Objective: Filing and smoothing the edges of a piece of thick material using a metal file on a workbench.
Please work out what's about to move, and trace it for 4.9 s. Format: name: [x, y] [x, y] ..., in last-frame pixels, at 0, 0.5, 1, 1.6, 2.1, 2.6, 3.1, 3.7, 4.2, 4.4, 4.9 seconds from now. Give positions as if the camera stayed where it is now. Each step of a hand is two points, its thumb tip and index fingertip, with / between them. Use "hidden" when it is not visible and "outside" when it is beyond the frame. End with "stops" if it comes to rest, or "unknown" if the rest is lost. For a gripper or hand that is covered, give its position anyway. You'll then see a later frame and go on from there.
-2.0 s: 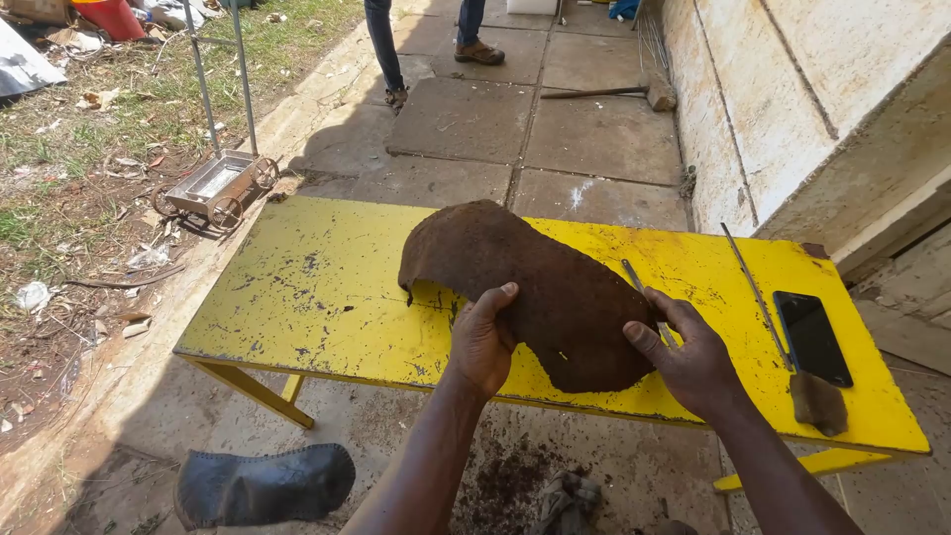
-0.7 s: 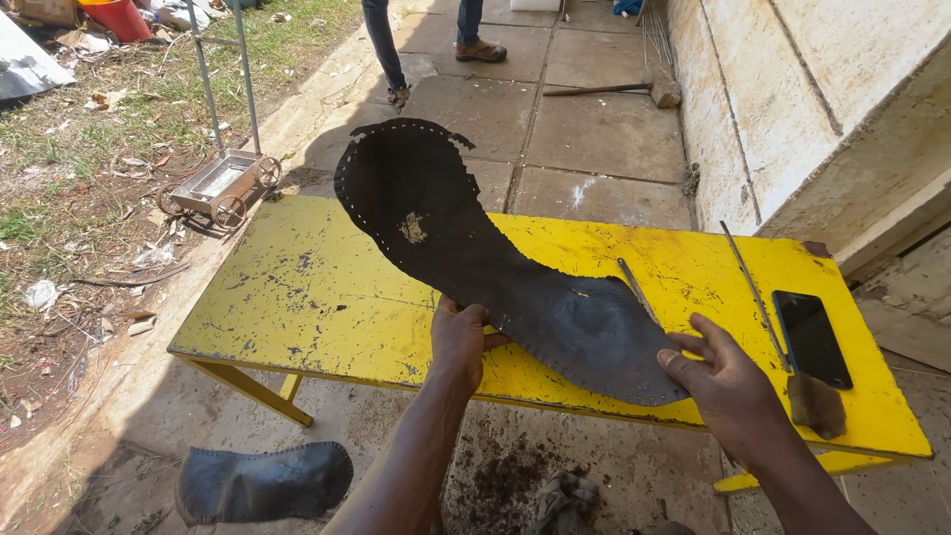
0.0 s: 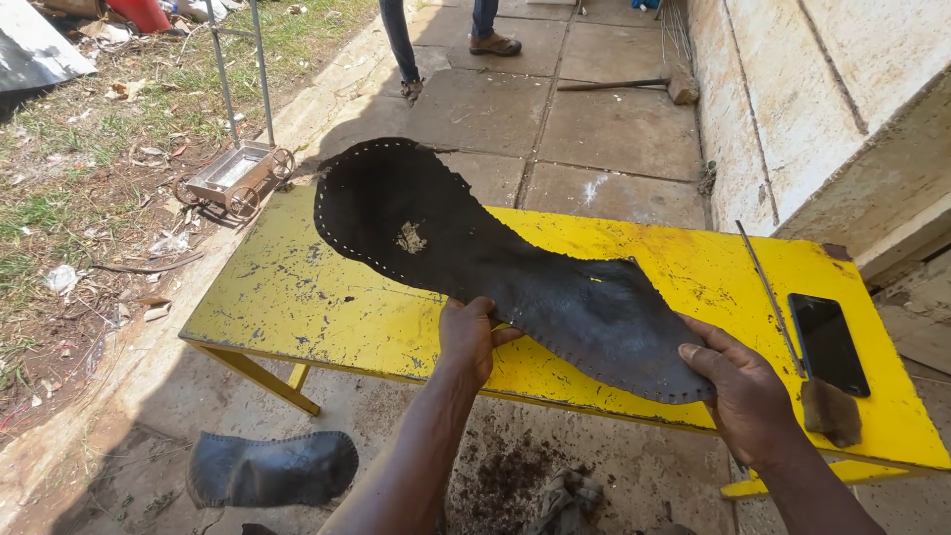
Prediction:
large brown and black leather piece: [502, 267] [507, 273] [507, 270] [503, 270] [462, 256] [435, 279] [441, 278] stops
black smartphone: [828, 343] [828, 343] [828, 343] [828, 343] [828, 343] [828, 343] [820, 325] [818, 324] [845, 305] stops
left hand: [492, 302]/[482, 303] [499, 306]/[486, 305] [491, 296]/[491, 284] [499, 292]/[497, 291] [537, 284]/[525, 249] [490, 288]/[499, 295] [489, 287]/[486, 311] [491, 287]/[497, 298] [492, 286]/[498, 297] [492, 287]/[495, 307] [497, 289]/[492, 313]
right hand: [690, 346]/[678, 319] [718, 333]/[687, 304] [683, 356]/[679, 322] [691, 348]/[686, 320] [643, 347]/[635, 323] [721, 288]/[740, 275] [790, 325]/[848, 323] [783, 321]/[861, 311] [808, 311]/[878, 317] stops

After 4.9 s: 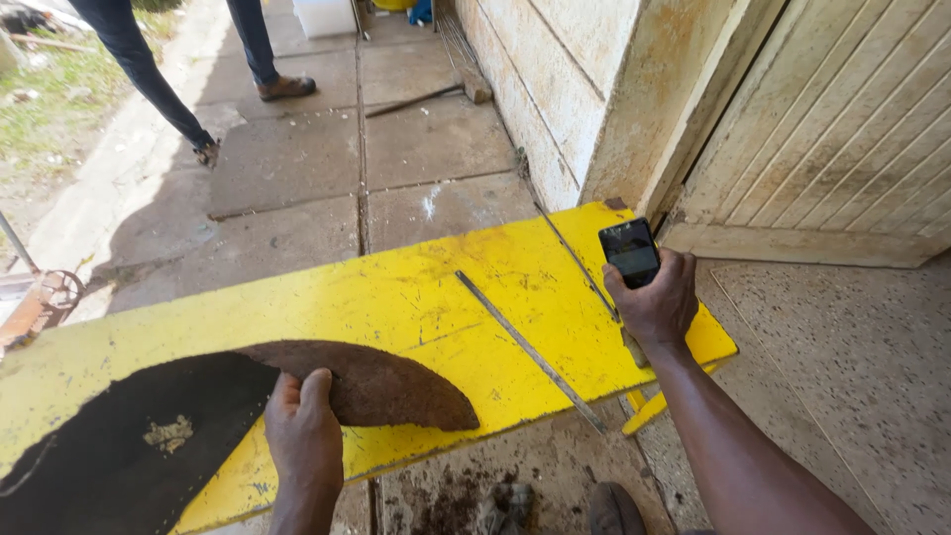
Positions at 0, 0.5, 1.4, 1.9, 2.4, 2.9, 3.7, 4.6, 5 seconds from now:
large brown and black leather piece: [253, 382] [252, 379] [403, 342] [396, 350] [394, 355] [394, 354] [408, 364] [387, 391] [404, 394]
black smartphone: [632, 256] [632, 256] [632, 289] stops
left hand: [324, 369]/[328, 396] [325, 367]/[338, 376] [373, 401]/[390, 375] [400, 373]/[403, 363] [409, 373]/[410, 367] [394, 378]/[403, 367] [408, 368]/[418, 365] [334, 366]/[353, 373] [369, 377]/[366, 372]
right hand: [610, 270]/[657, 257] [610, 268]/[656, 256] [474, 391]/[468, 361] [464, 382]/[471, 347] [451, 393]/[453, 395] [478, 434]/[487, 435] [453, 383]/[472, 353] [455, 451]/[453, 434] [459, 398]/[460, 396]

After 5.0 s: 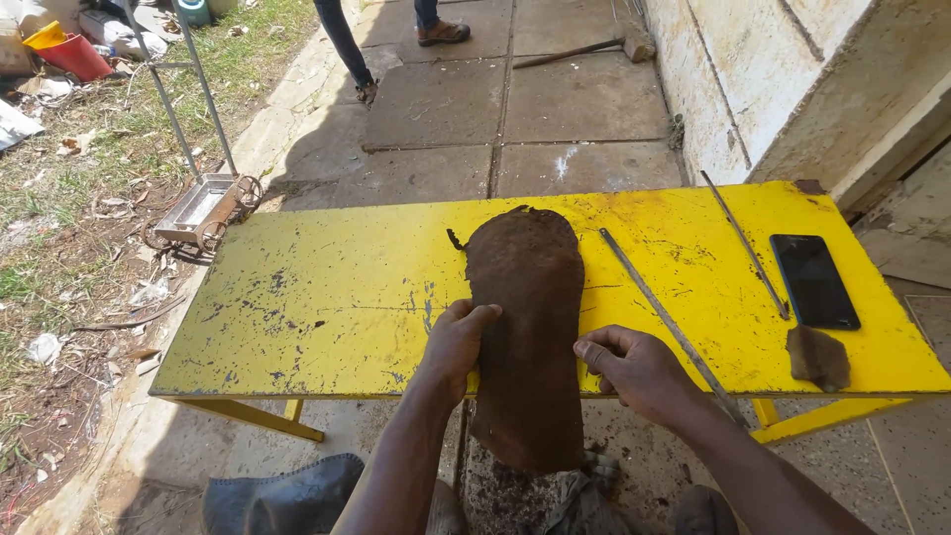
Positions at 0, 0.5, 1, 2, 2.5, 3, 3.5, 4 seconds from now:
large brown and black leather piece: [529, 330] [527, 342] [539, 361] [550, 351] [557, 348] [581, 373] [592, 382] [594, 385]
left hand: [501, 305]/[495, 302] [493, 299]/[485, 304] [499, 324]/[500, 332] [502, 334]/[509, 309] [493, 349]/[508, 324] [553, 312]/[558, 299] [594, 335]/[599, 317] [574, 322]/[574, 327]
right hand: [584, 347]/[582, 347] [588, 357]/[585, 370] [615, 317]/[607, 312] [642, 298]/[633, 288] [651, 294]/[636, 273] [632, 304]/[619, 273] [612, 314]/[599, 284] [612, 319]/[596, 288]

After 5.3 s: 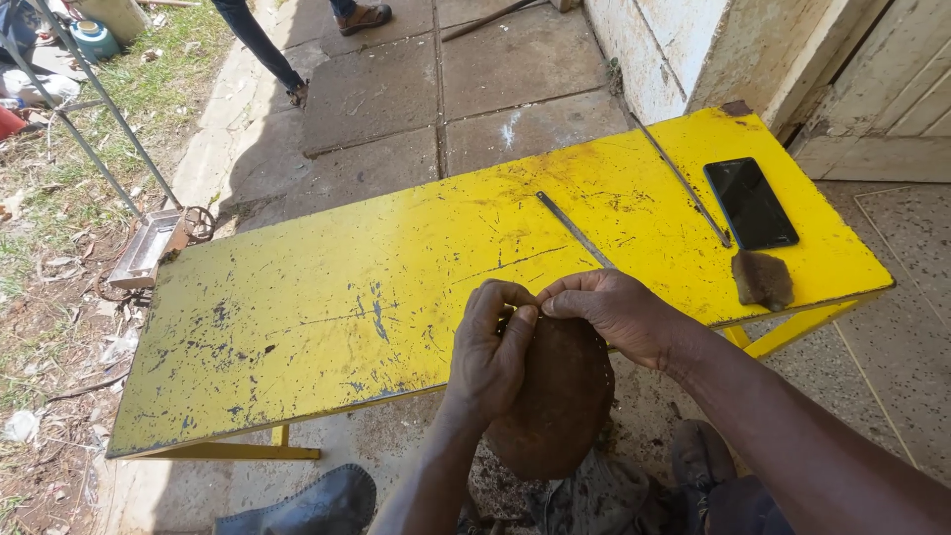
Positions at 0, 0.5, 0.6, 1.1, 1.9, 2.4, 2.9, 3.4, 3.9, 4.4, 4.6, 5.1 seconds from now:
large brown and black leather piece: [553, 389] [549, 372] [551, 372] [550, 374] [541, 376] [535, 385] [533, 378] [530, 375] [528, 366] [543, 298] [558, 286] [488, 322]
left hand: [526, 305]/[533, 305] [513, 299]/[523, 295] [517, 309]/[523, 292] [521, 300]/[525, 300] [517, 311]/[524, 304] [516, 308]/[526, 295] [521, 314]/[533, 298] [501, 303]/[510, 288] [496, 303]/[499, 274] [428, 276]/[422, 262] [489, 295]/[502, 300] [451, 272]/[455, 272]
right hand: [551, 303]/[542, 299] [550, 308]/[534, 285] [549, 309]/[532, 285] [545, 313]/[526, 289] [538, 303]/[547, 290] [534, 300]/[540, 302] [536, 295]/[540, 308] [541, 286]/[538, 302] [548, 271]/[554, 290] [585, 236]/[573, 241] [616, 212]/[609, 214] [560, 280]/[566, 274]

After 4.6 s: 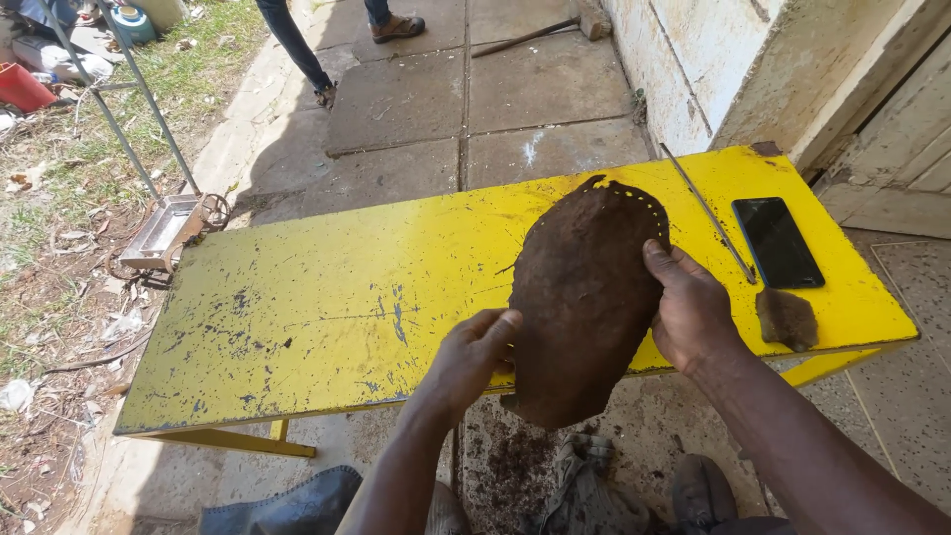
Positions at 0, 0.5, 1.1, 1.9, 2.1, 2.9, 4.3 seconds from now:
large brown and black leather piece: [582, 305] [510, 333] [517, 307] [498, 313] stops
left hand: [515, 307]/[524, 313] [479, 280]/[482, 280] [463, 283]/[475, 287] [446, 283]/[447, 282] [461, 294]/[463, 292] [461, 288]/[465, 271] [463, 299]/[469, 270]
right hand: [646, 237]/[637, 238] [586, 298]/[589, 294] [571, 309]/[566, 314] [551, 344]/[558, 314] [568, 322]/[567, 321] [559, 314]/[575, 284] [518, 362]/[516, 299]

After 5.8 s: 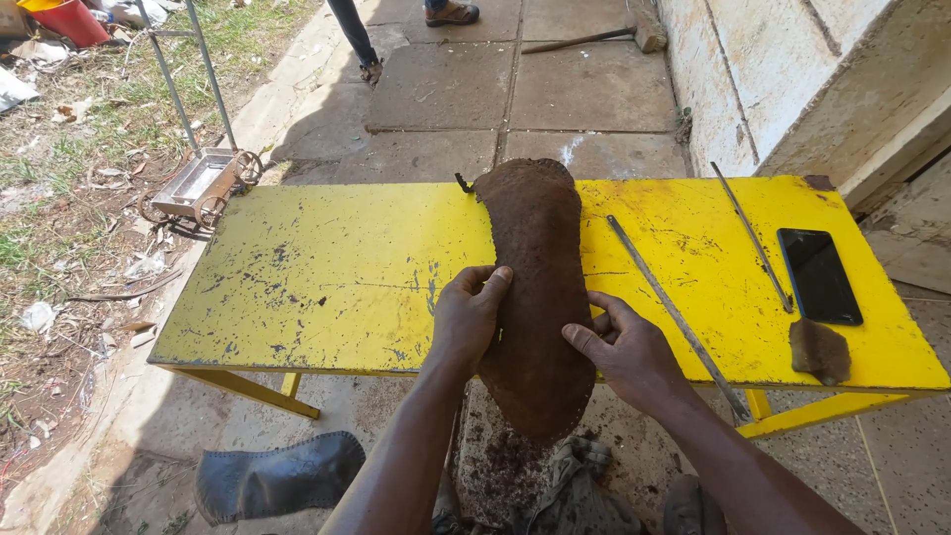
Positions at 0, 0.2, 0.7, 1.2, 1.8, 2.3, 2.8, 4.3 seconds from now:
large brown and black leather piece: [538, 297] [545, 289] [549, 293] [552, 303] [553, 298] [547, 290] [559, 283] [554, 267]
left hand: [507, 267]/[501, 271] [498, 263]/[505, 267] [520, 275]/[523, 278] [533, 269]/[538, 280] [533, 268]/[535, 280] [525, 273]/[521, 286] [507, 291]/[513, 264] [493, 278]/[483, 250]
right hand: [574, 325]/[592, 298] [599, 305]/[614, 285] [602, 307]/[610, 289] [588, 307]/[604, 288] [588, 307]/[602, 295] [574, 325]/[603, 289] [593, 305]/[619, 282] [606, 304]/[607, 300]

